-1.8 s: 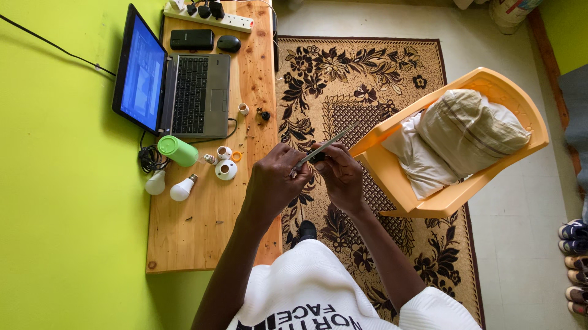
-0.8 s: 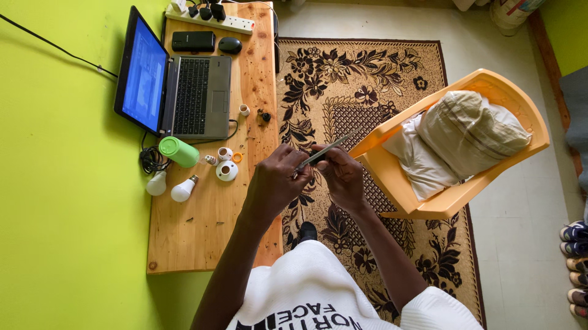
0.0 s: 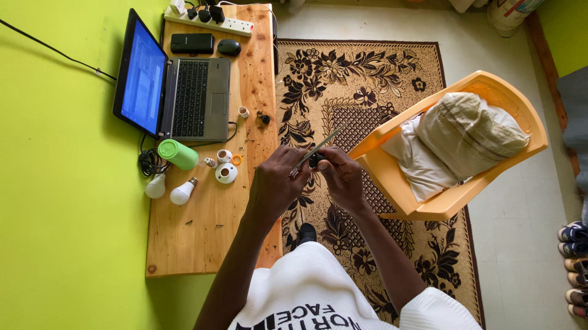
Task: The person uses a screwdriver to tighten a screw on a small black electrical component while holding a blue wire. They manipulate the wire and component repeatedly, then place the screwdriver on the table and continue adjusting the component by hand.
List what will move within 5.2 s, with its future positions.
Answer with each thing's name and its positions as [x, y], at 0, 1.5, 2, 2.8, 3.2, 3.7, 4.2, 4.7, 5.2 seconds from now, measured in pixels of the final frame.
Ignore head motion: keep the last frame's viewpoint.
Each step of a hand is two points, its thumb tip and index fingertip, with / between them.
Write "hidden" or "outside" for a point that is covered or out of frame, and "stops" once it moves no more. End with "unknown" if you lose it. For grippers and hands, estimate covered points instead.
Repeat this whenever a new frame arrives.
thin metal screwdriver: [315, 149] [312, 149] [303, 147] [298, 143] [308, 148] [311, 148] [309, 148] [321, 150] [312, 152]

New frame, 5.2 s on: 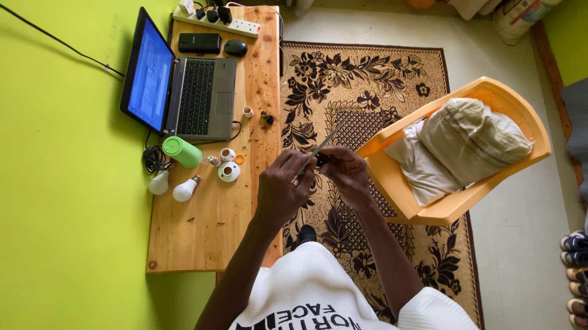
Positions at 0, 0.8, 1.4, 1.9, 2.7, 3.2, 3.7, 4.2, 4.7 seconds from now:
thin metal screwdriver: [314, 153] [315, 154] [316, 169] [324, 170] [327, 170] [326, 170] [326, 169] [325, 170] [317, 147]
small black electrical component with blue wire: [322, 159] [314, 167] [346, 143] [350, 140] [351, 140] [354, 142] [354, 142] [352, 142] [333, 168]
left hand: [312, 164]/[311, 159] [307, 164]/[307, 154] [310, 190]/[310, 167] [316, 193]/[320, 169] [316, 192]/[321, 172] [321, 190]/[314, 188] [319, 186]/[310, 183] [321, 186]/[315, 189] [320, 167]/[321, 153]
right hand: [323, 168]/[323, 152] [318, 174]/[312, 156] [337, 147]/[352, 140] [339, 145]/[354, 135] [340, 144]/[356, 134] [344, 144]/[358, 135] [343, 144]/[359, 134] [342, 144]/[358, 135] [333, 174]/[330, 158]

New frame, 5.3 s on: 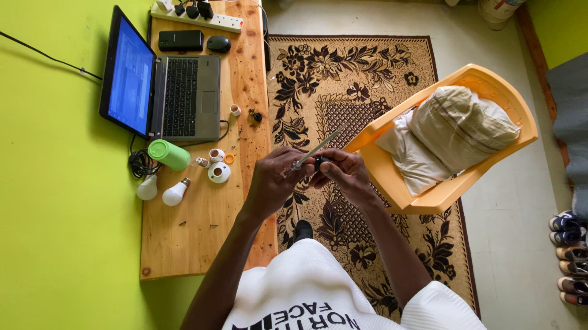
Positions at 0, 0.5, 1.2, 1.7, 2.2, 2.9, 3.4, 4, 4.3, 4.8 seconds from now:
thin metal screwdriver: [315, 149] [299, 143] [298, 147] [306, 148] [306, 151] [304, 148] [309, 151] [308, 151] [306, 153] [313, 162]
small black electrical component with blue wire: [322, 164] [317, 164] [313, 164] [312, 165] [313, 167] [313, 167] [313, 167] [312, 165] [306, 167] [334, 139]
left hand: [313, 170]/[311, 159] [306, 165]/[306, 162] [304, 170]/[301, 161] [295, 168]/[296, 162] [299, 170]/[300, 163] [302, 168]/[302, 161] [301, 167]/[301, 159] [299, 167]/[301, 157] [293, 165]/[298, 155] [306, 188]/[297, 171]
right hand: [325, 165]/[314, 158] [322, 165]/[312, 157] [320, 165]/[309, 157] [315, 166]/[306, 159] [317, 168]/[306, 160] [317, 170]/[307, 161] [313, 170]/[307, 160] [309, 173]/[310, 160] [316, 172]/[308, 157] [331, 150]/[336, 135]

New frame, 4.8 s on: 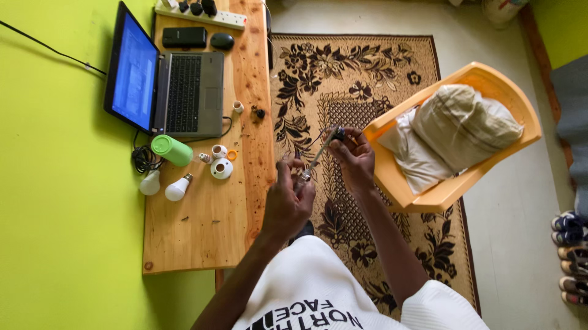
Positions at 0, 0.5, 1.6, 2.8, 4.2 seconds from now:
left hand: [310, 182]/[301, 166] [316, 192]/[313, 179] [301, 178]/[306, 180] [305, 180]/[315, 180] [310, 183]/[311, 170]

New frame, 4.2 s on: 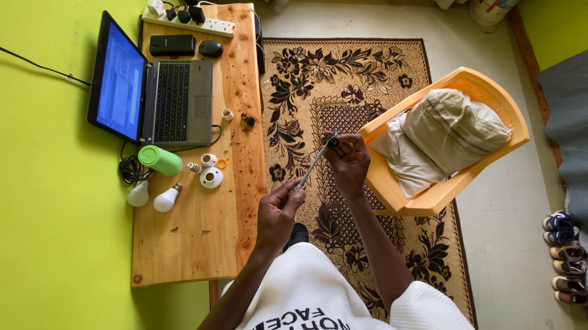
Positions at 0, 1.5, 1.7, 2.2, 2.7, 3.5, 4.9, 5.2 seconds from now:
thin metal screwdriver: [311, 167] [303, 164] [307, 159] [310, 157] [312, 159] [305, 163] [308, 155] [301, 161]
small black electrical component with blue wire: [332, 141] [327, 137] [328, 137] [331, 135] [332, 135] [325, 137] [325, 138] [318, 143]
left hand: [302, 191]/[302, 177] [293, 184]/[290, 176] [289, 182]/[294, 180] [295, 183]/[302, 180] [292, 183]/[305, 187] [300, 188]/[295, 172] [301, 189]/[299, 165] [292, 185]/[295, 167]
right hand: [326, 149]/[338, 140] [321, 145]/[331, 137] [322, 144]/[333, 136] [326, 142]/[336, 135] [325, 145]/[336, 137] [321, 148]/[330, 139] [320, 148]/[329, 141] [316, 152]/[325, 144]

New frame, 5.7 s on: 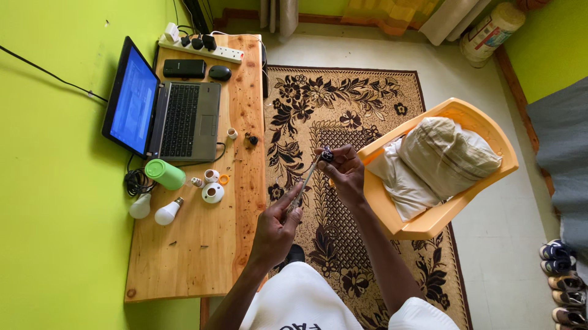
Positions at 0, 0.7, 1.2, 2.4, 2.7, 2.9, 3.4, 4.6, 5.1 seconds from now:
small black electrical component with blue wire: [326, 157] [325, 158] [325, 157] [323, 160] [321, 163] [321, 163] [321, 165] [316, 164] [314, 164]
left hand: [300, 210]/[300, 181] [293, 210]/[302, 189] [297, 209]/[296, 187] [289, 212]/[298, 197] [288, 211]/[297, 189] [289, 214]/[299, 191] [282, 203]/[294, 191] [298, 212]/[299, 193] [294, 210]/[297, 193]
right hand: [324, 163]/[332, 154] [321, 166]/[331, 159] [320, 167]/[331, 160] [320, 171]/[330, 162] [317, 172]/[326, 165] [317, 173]/[326, 166] [319, 176]/[327, 168] [313, 173]/[322, 164] [313, 173]/[320, 166]

